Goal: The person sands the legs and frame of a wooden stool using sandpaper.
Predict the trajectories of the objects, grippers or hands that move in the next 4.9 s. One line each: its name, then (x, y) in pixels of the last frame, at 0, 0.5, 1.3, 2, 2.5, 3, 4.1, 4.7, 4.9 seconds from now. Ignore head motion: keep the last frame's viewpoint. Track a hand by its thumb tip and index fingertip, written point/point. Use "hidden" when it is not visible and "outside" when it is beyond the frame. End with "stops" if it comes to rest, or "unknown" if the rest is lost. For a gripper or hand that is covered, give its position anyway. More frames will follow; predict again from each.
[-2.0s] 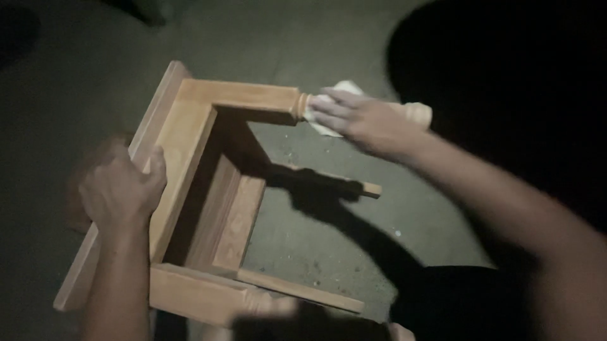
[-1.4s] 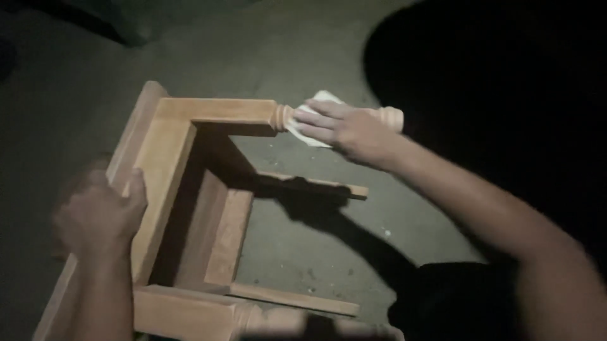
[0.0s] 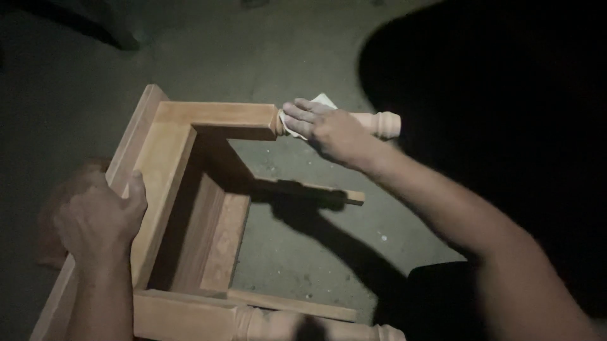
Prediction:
small wooden chair: (183, 208) (181, 207) (182, 204) (185, 207) (185, 206) (190, 209) (171, 208) stops
piece of sandpaper: (307, 116) (309, 116) (327, 114) (360, 145) (320, 104) (306, 112) (204, 107) (256, 111) (250, 107)
left hand: (132, 174)/(95, 180) (128, 174)/(95, 179) (131, 171)/(96, 180) (128, 178)/(92, 174) (125, 180)/(88, 194) (129, 175)/(95, 182) (117, 171)/(103, 180) (118, 178)/(109, 182) (116, 173)/(105, 180)
right hand: (311, 136)/(287, 117) (318, 137)/(290, 120) (332, 133)/(306, 117) (365, 107)/(346, 119) (315, 100)/(306, 110) (332, 118)/(296, 106) (218, 127)/(196, 115) (275, 133)/(248, 123) (263, 134)/(231, 128)

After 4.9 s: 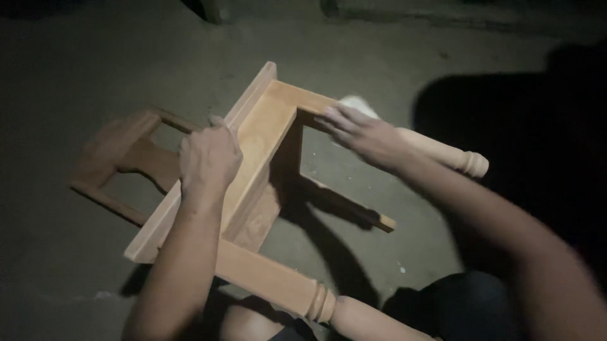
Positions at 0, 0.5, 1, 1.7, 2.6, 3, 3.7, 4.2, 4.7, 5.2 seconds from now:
small wooden chair: (254, 173) (257, 174) (257, 171) (256, 175) (259, 172) (260, 174) (264, 181) (275, 174) (226, 173) (207, 177)
piece of sandpaper: (351, 112) (335, 104) (327, 102) (370, 125) (394, 126) (360, 108) (380, 113) (338, 93) (310, 75) (278, 95)
left hand: (229, 129)/(213, 132) (231, 132)/(214, 134) (227, 135)/(213, 135) (231, 132)/(215, 136) (231, 134)/(214, 125) (233, 132)/(216, 136) (208, 177)/(188, 185) (225, 187)/(221, 173) (197, 184)/(196, 166) (186, 187)/(189, 153)
right hand: (352, 138)/(326, 124) (326, 131)/(306, 112) (330, 128)/(310, 109) (368, 146)/(346, 124) (408, 145)/(386, 129) (367, 118)/(361, 113) (373, 132)/(366, 122) (344, 104)/(340, 100) (284, 108)/(285, 80) (252, 112)/(255, 106)

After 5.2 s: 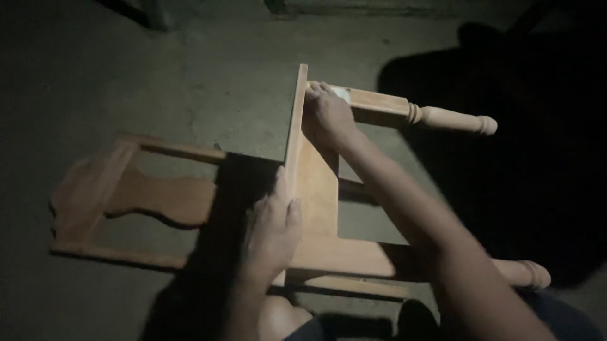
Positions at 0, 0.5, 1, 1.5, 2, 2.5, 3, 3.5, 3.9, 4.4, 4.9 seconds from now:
small wooden chair: (313, 185) (309, 176) (316, 177) (319, 168) (330, 171) (328, 171) (326, 166) (313, 178) (317, 177) (318, 183) (324, 179)
piece of sandpaper: (334, 94) (336, 85) (332, 95) (377, 90) (387, 91) (377, 91) (343, 188) (328, 219) (373, 236) (334, 239) (335, 223)
left hand: (297, 200)/(282, 167) (295, 197)/(280, 168) (297, 195)/(284, 165) (299, 197)/(283, 165) (307, 197)/(294, 164) (302, 195)/(290, 163) (297, 184)/(292, 169) (297, 203)/(288, 173) (299, 205)/(285, 171) (291, 196)/(287, 172) (277, 222)/(280, 195)
right hand: (308, 115)/(307, 109) (311, 95)/(312, 83) (302, 110)/(301, 101) (383, 112)/(361, 99) (379, 107)/(366, 97) (369, 107)/(357, 94) (325, 208)/(322, 225) (327, 247)/(303, 235) (379, 276)/(342, 272) (344, 288)/(304, 268) (337, 259)/(313, 239)

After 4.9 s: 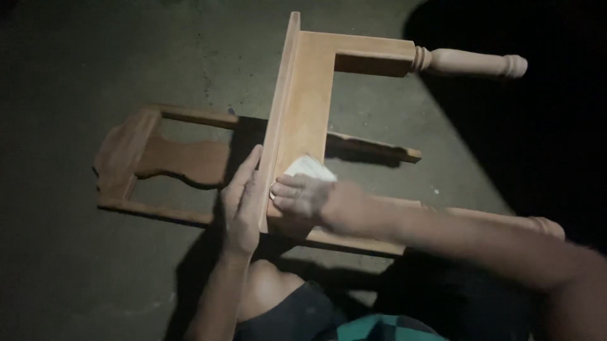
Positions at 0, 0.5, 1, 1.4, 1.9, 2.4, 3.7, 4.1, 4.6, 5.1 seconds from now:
small wooden chair: (301, 133) (304, 124) (299, 120) (303, 124) (291, 117) (292, 120) (299, 116) (302, 116) (305, 117) (313, 134)
piece of sandpaper: (305, 174) (306, 158) (315, 116) (340, 105) (341, 69) (338, 82) (344, 94) (347, 92) (345, 95) (360, 83)
left hand: (250, 174)/(259, 150) (254, 174)/(262, 154) (250, 177)/(259, 157) (263, 178)/(269, 162) (264, 176)/(267, 159) (272, 183)/(273, 166) (274, 183)/(276, 168) (274, 186)/(276, 173) (269, 184)/(273, 172) (289, 177)/(280, 167)
right hand: (309, 210)/(281, 189) (319, 185)/(293, 177) (304, 153)/(295, 141) (339, 94)/(328, 108) (339, 64)/(336, 64) (337, 67)/(334, 77) (338, 89)/(335, 96) (340, 81)/(335, 84) (351, 83)/(353, 87) (376, 92)/(363, 78)

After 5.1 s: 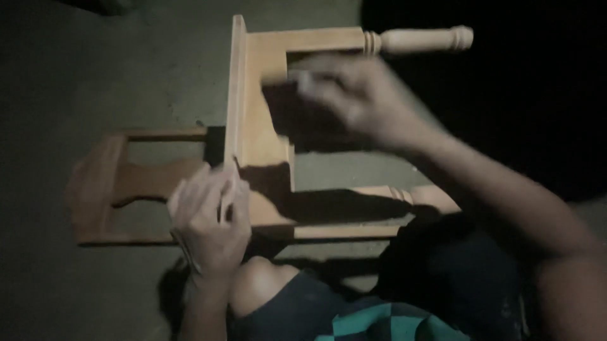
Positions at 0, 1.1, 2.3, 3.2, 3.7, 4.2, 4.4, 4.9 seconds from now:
small wooden chair: (261, 140) (311, 125) (308, 126) (293, 131) (324, 116) (327, 118) (321, 108) (326, 111)
piece of sandpaper: (289, 85) (300, 149) (302, 109) (303, 101) (305, 106) (297, 72) (303, 123) (293, 117)
left hand: (243, 188)/(234, 179) (306, 167)/(304, 145) (304, 123)/(305, 104) (306, 115)/(306, 100) (309, 123)/(307, 105) (301, 82)/(297, 69) (307, 137)/(311, 125) (300, 134)/(299, 119)
right hand: (305, 92)/(293, 79) (436, 197)/(429, 179) (425, 211)/(413, 187) (410, 213)/(404, 199) (435, 198)/(425, 177) (442, 198)/(430, 179) (435, 200)/(424, 183) (440, 197)/(432, 176)

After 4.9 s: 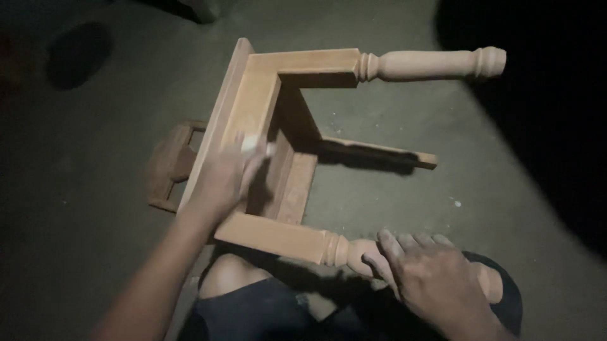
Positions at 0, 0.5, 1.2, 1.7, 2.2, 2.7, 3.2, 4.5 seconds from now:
small wooden chair: (270, 147) (223, 155) (201, 164) (214, 160) (208, 162) (210, 167) (207, 164) (206, 165)
piece of sandpaper: (255, 145) (262, 183) (268, 193) (264, 173) (263, 177) (266, 152) (294, 119) (269, 177)
left hand: (257, 162)/(265, 146) (222, 167)/(244, 164) (202, 178)/(158, 152) (212, 187)/(189, 153) (215, 183)/(185, 148) (215, 185)/(189, 154) (214, 187)/(189, 155) (214, 183)/(168, 143)
right hand: (378, 259)/(385, 232) (293, 204)/(295, 176) (255, 166)/(244, 175) (255, 165)/(243, 162) (257, 177)/(254, 185) (262, 152)/(259, 160) (288, 106)/(292, 105) (263, 172)/(260, 177)

